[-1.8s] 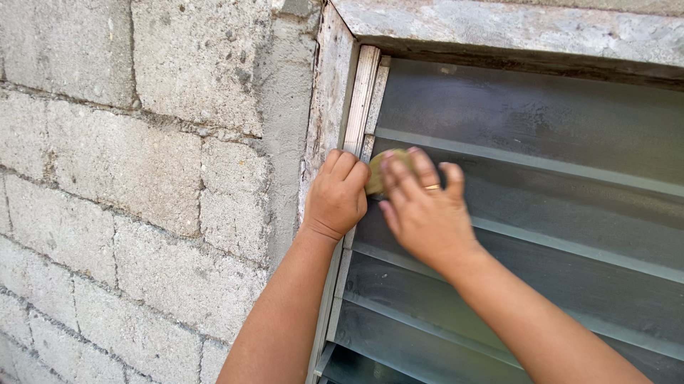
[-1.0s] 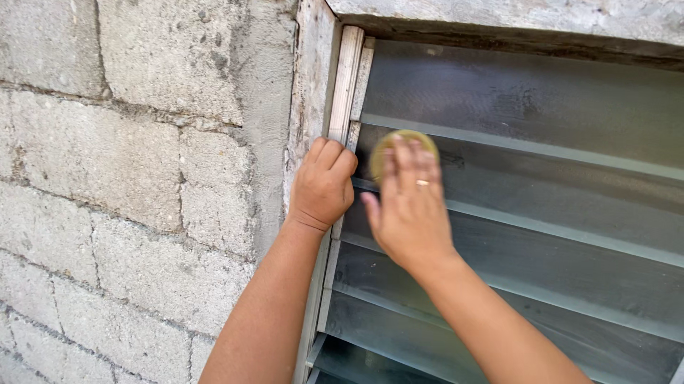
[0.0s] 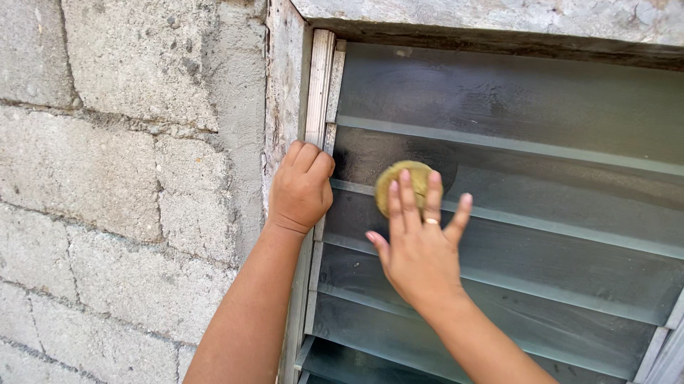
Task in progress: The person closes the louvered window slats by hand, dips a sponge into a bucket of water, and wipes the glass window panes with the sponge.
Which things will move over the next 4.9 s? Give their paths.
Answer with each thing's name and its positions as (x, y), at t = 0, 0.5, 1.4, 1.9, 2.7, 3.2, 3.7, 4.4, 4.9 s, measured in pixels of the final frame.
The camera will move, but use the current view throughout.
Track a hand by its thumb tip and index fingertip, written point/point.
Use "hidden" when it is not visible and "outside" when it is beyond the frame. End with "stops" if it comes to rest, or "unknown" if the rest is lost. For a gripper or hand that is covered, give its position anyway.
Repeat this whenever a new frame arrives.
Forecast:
round yellow sponge: (407, 190) (464, 200) (540, 193) (663, 231) outside (649, 260) (490, 234) (341, 216) (333, 210)
left hand: (327, 169)/(329, 169) (329, 169)/(332, 169) (338, 174)/(361, 159) (425, 256)/(451, 216) (489, 284)/(505, 231) (447, 309)/(453, 254) (392, 300)/(397, 246) (310, 299)/(307, 250) (308, 296)/(304, 248)
right hand: (368, 234)/(398, 181) (407, 236)/(461, 186) (470, 216)/(538, 172) (577, 248)/(663, 209) (617, 262)/outside (577, 292)/(643, 244) (425, 275)/(476, 220) (321, 266)/(324, 210) (311, 254)/(318, 202)

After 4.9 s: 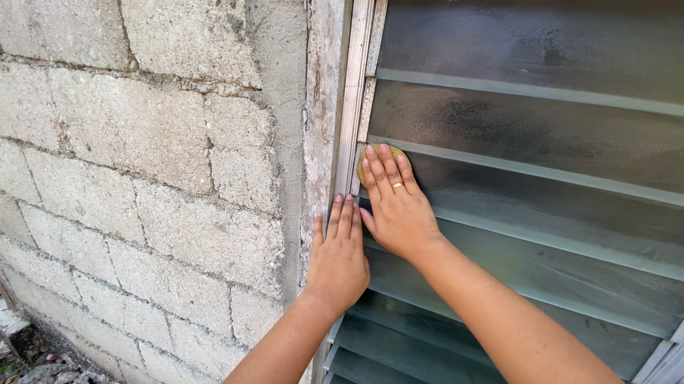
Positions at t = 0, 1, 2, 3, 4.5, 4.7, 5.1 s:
round yellow sponge: (384, 169) (471, 207) outside (535, 206) (470, 248) (423, 237) (556, 294)
left hand: (357, 250)/(353, 205) (386, 261)/(389, 211) (459, 285)/(490, 232) (425, 308)/(443, 249) (351, 317)/(353, 263) (364, 319)/(366, 265) (369, 330)/(374, 275)
right hand: (360, 210)/(368, 159) (420, 241)/(461, 195) (627, 299)/outside (464, 229)/(532, 194) (424, 279)/(451, 235) (387, 275)/(423, 233) (487, 308)/(535, 272)

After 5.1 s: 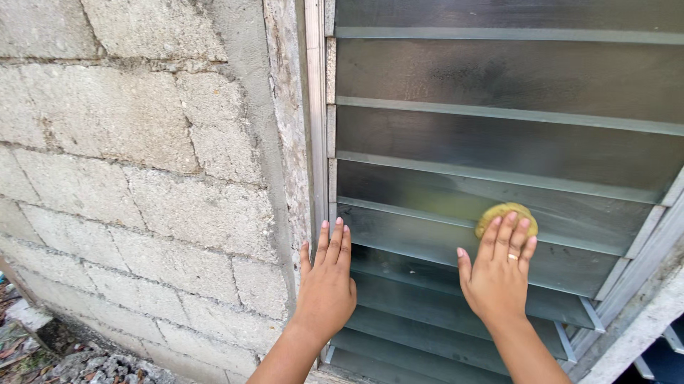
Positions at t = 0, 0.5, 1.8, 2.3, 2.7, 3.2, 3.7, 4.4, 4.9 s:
round yellow sponge: (507, 225) (472, 210) (637, 241) (509, 249) (582, 279) (589, 290) (565, 294) (479, 251) (342, 220)
left hand: (344, 277)/(343, 229) (383, 280)/(386, 232) (431, 266)/(445, 219) (432, 326)/(440, 274) (435, 337)/(437, 284) (442, 341)/(447, 286) (445, 347)/(447, 292) (385, 324)/(383, 273) (329, 297)/(328, 253)
right hand: (449, 246)/(488, 208) (444, 241)/(464, 199) (569, 260)/(635, 227) (462, 282)/(497, 244) (514, 287)/(577, 268) (550, 309)/(581, 279) (499, 304)/(553, 284) (419, 259)/(471, 242) (319, 248)/(332, 213)

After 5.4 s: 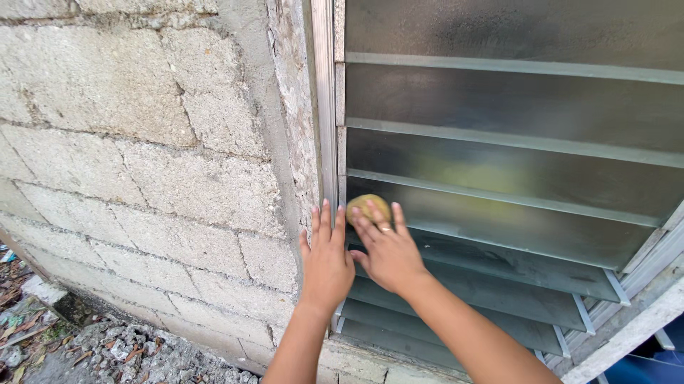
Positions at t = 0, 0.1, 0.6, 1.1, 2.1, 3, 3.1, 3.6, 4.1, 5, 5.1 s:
round yellow sponge: (368, 211) (361, 210) (507, 224) (621, 261) outside hidden hidden hidden hidden outside outside
left hand: (346, 252)/(338, 209) (344, 247)/(338, 205) (375, 264)/(384, 224) (460, 325)/(478, 281) outside outside outside outside outside outside outside
right hand: (353, 251)/(360, 213) (347, 251)/(346, 214) (479, 259)/(486, 220) (584, 286)/(608, 253) outside (583, 381)/(577, 381) (580, 378)/outside (585, 383)/outside (597, 379)/outside outside outside

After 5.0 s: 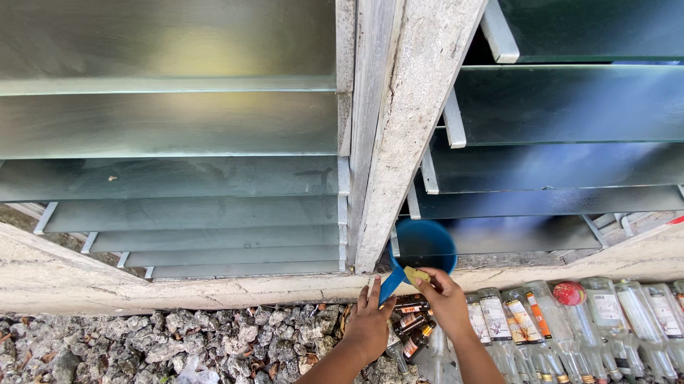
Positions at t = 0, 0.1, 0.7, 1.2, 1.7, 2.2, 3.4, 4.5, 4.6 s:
round yellow sponge: (416, 276) (412, 283) (287, 270) (151, 203) (77, 245) (53, 260) hidden hidden hidden
left hand: (382, 324)/(392, 295) (387, 330)/(393, 300) (270, 267)/(268, 263) (114, 204)/(103, 193) (11, 255)/outside outside unknown
right hand: (417, 283)/(416, 271) (414, 282)/(413, 273) (306, 269)/(302, 248) (189, 205)/(181, 167) (160, 246)/(116, 240) (151, 253)/(89, 263) unknown

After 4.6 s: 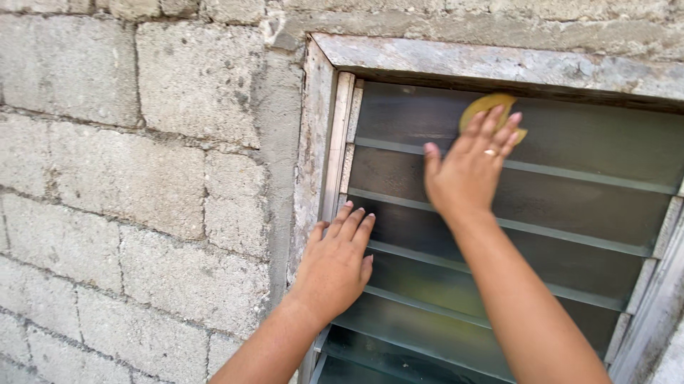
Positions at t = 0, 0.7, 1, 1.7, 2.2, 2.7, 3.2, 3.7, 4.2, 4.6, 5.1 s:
round yellow sponge: (491, 119) (593, 164) (681, 168) (548, 208) (486, 204) (366, 164) (557, 210) (533, 219) (356, 195) (393, 218) (581, 266)
left hand: (369, 257)/(367, 213) (434, 283)/(441, 243) (487, 307)/(499, 262) (475, 310)/(485, 264) (410, 288)/(415, 244) (345, 272)/(342, 227) (409, 286)/(415, 244) (406, 297)/(411, 253) (330, 278)/(333, 239) (354, 286)/(360, 248) (431, 312)/(441, 272)
right hand: (422, 143)/(475, 104) (534, 200)/(580, 152) (603, 204)/(670, 155) (493, 248)/(539, 203) (421, 229)/(472, 192) (338, 204)/(350, 161) (511, 243)/(548, 201) (463, 233)/(523, 207) (329, 234)/(341, 193) (368, 253)/(385, 214) (529, 292)/(574, 258)

